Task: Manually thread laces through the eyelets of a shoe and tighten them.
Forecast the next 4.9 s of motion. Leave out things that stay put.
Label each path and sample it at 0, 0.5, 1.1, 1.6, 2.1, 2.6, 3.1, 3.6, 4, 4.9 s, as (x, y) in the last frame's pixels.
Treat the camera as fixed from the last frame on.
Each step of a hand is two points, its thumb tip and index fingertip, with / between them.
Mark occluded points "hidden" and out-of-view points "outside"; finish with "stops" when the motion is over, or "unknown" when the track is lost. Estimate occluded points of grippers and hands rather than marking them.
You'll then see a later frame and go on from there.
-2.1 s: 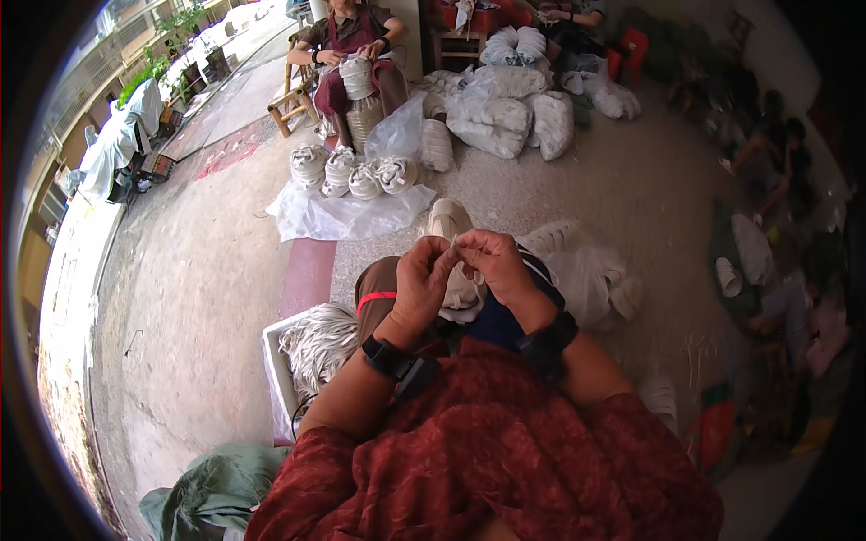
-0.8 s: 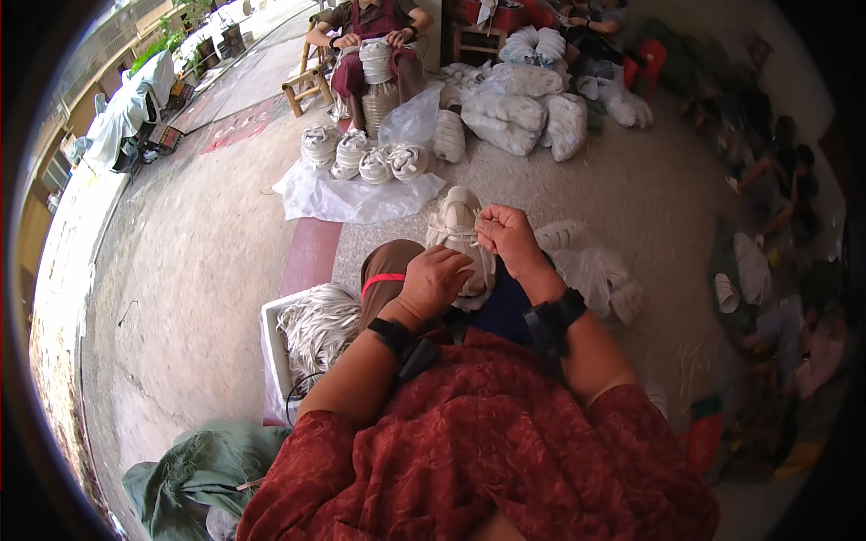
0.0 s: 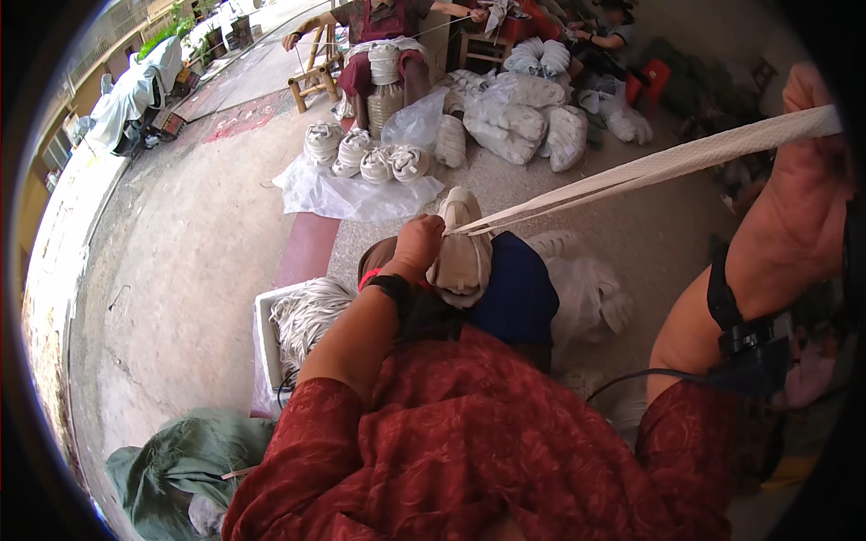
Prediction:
white flat shoelace: (636, 173) (631, 178) (624, 174) (617, 169) (607, 171) (589, 170) (428, 170) (448, 260) (444, 263) (426, 272)
beige shoe upper: (460, 248) (466, 245) (468, 244) (473, 237) (472, 230) (514, 202) (527, 223) (487, 171) (468, 172) (415, 179)
left hand: (442, 229)/(442, 228) (455, 238)/(451, 239) (441, 230)/(441, 220) (432, 220)/(435, 223) (433, 221)/(433, 226) (411, 217)/(411, 216) (490, 273)/(478, 277) (467, 265)/(466, 278) (468, 269)/(464, 282) (476, 291)/(466, 292)
right hand: (794, 113)/(782, 106) (784, 97)/(770, 79) (796, 106)/(779, 76) (786, 87)/(759, 45) (751, 73)/(702, 28) (713, 98)/(640, 53) (456, 84)/(419, 57) (488, 228)/(486, 206) (484, 215)/(483, 219) (443, 238)/(444, 235)

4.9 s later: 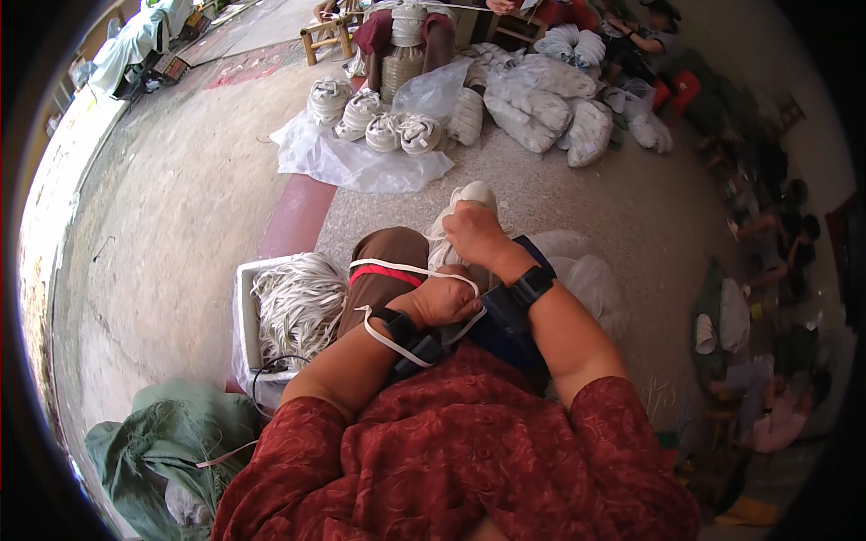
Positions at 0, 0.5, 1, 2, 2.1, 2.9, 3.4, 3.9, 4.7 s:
white flat shoelace: (426, 273) (427, 272) (427, 271) (454, 316) (453, 316) (458, 315) stops
beige shoe upper: (460, 237) (455, 240) (455, 243) (471, 258) (469, 258) (451, 250) (452, 252) (453, 254) (460, 255)
left hand: (481, 304)/(469, 302) (481, 303)/(473, 300) (494, 313)/(476, 316) (522, 373)/(498, 380) (519, 369)/(496, 377) (499, 337)/(484, 353) stops
right hand: (451, 236)/(452, 232) (449, 234)/(447, 233) (455, 212)/(460, 212) (463, 230)/(461, 226) (463, 230)/(461, 226) (481, 225)/(483, 218) (464, 225)/(475, 222) (470, 233)/(470, 228) (466, 218)/(473, 226)

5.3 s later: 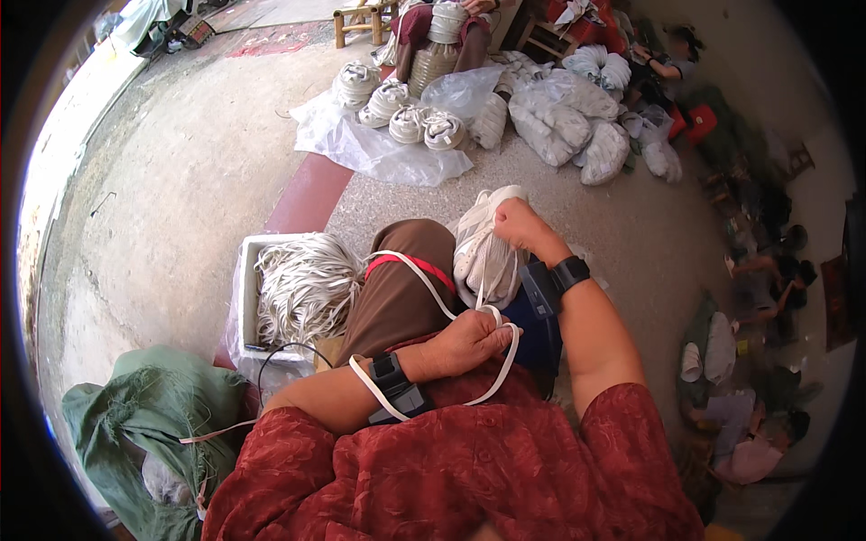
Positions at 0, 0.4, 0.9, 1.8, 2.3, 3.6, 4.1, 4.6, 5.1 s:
white flat shoelace: (476, 308) (465, 318) (467, 311) (471, 321) (465, 318) (493, 249) (489, 245) stops
left hand: (516, 329)/(500, 350) (516, 335)/(502, 353) (506, 328)/(493, 349) (516, 358)/(494, 364) (498, 373)/(485, 377) (456, 253)/(460, 247) (309, 251)/(310, 251) (166, 314)/(165, 313) (255, 295)/(255, 302)
right hand: (499, 232)/(504, 235) (495, 233)/(499, 231) (496, 224)/(499, 219) (510, 280)/(512, 278) (519, 306)/(523, 308) (514, 287)/(518, 271) (610, 325)/(608, 327) (623, 436)/(622, 435) (569, 354)/(570, 356)

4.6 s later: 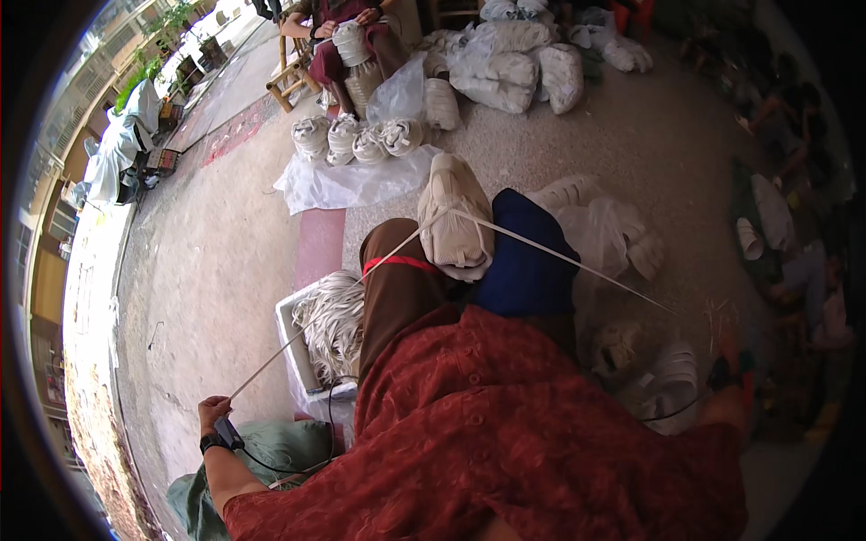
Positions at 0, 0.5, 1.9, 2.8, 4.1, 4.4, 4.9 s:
white flat shoelace: (451, 211) (440, 215) (438, 216) (426, 208) (429, 217) stops
beige shoe upper: (456, 219) (456, 219) (441, 213) (434, 209) (442, 215) stops
left hand: (229, 400)/(228, 400) (286, 352)/(289, 358) (440, 231)/(443, 221) (421, 259)/(421, 259) (422, 215)/(420, 213) (424, 207)/(422, 203) (427, 213)/(422, 212)
right hand: (700, 332)/(699, 331) (582, 276)/(584, 278) (461, 220)/(462, 214) (445, 222)/(447, 218) (435, 228)/(437, 220) (437, 227)/(435, 218) (435, 220)/(436, 214)

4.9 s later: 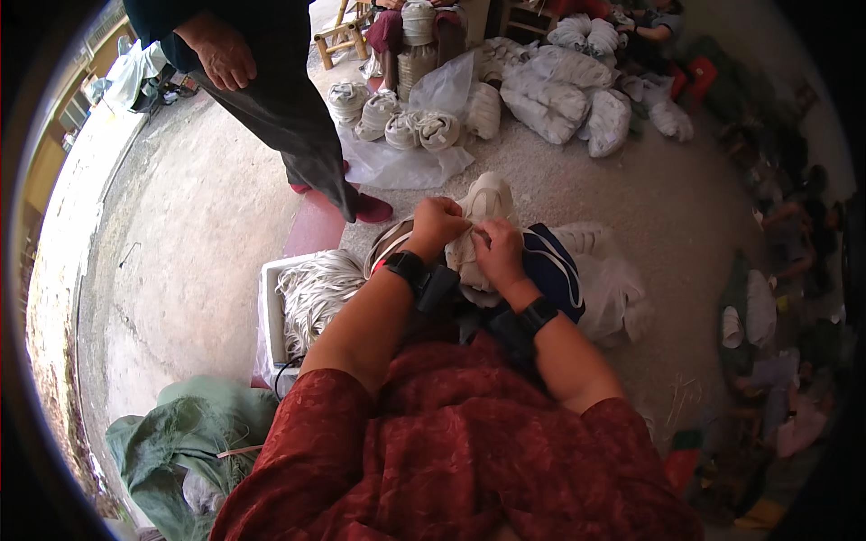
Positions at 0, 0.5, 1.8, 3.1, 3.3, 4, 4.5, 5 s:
white flat shoelace: (472, 227) (447, 211) (513, 264) (484, 234) (486, 231) (481, 232) (491, 242) (486, 232)
left hand: (467, 224)/(461, 221) (473, 236)/(465, 231) (490, 248)/(488, 246) (465, 217)/(460, 215) (473, 209)/(470, 208) (454, 220)/(450, 229) (466, 240)/(440, 239) (399, 212)/(387, 226)
right hand: (475, 235)/(479, 230) (475, 227)/(481, 225) (534, 310)/(535, 325) (503, 227)/(502, 227) (501, 227)/(499, 227) (508, 236)/(511, 246) (519, 243)/(524, 246) (561, 259)/(571, 256)

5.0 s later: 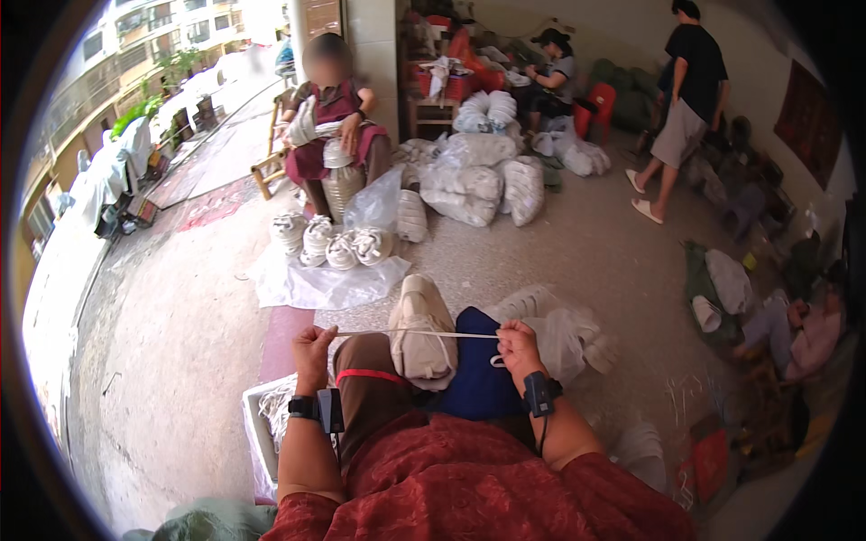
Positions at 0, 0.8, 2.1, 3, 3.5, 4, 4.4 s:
left hand: (342, 333)/(335, 347) (245, 418)/(245, 418) (392, 342)/(389, 345) (390, 346)/(384, 349) (391, 346)/(384, 351) (393, 342)/(391, 345) (393, 333)/(393, 338)
right hand: (495, 332)/(502, 326) (604, 361)/(606, 361) (448, 331)/(451, 329) (435, 326)/(443, 326) (440, 329)/(447, 327) (436, 338)/(443, 334) (444, 336)/(444, 334)

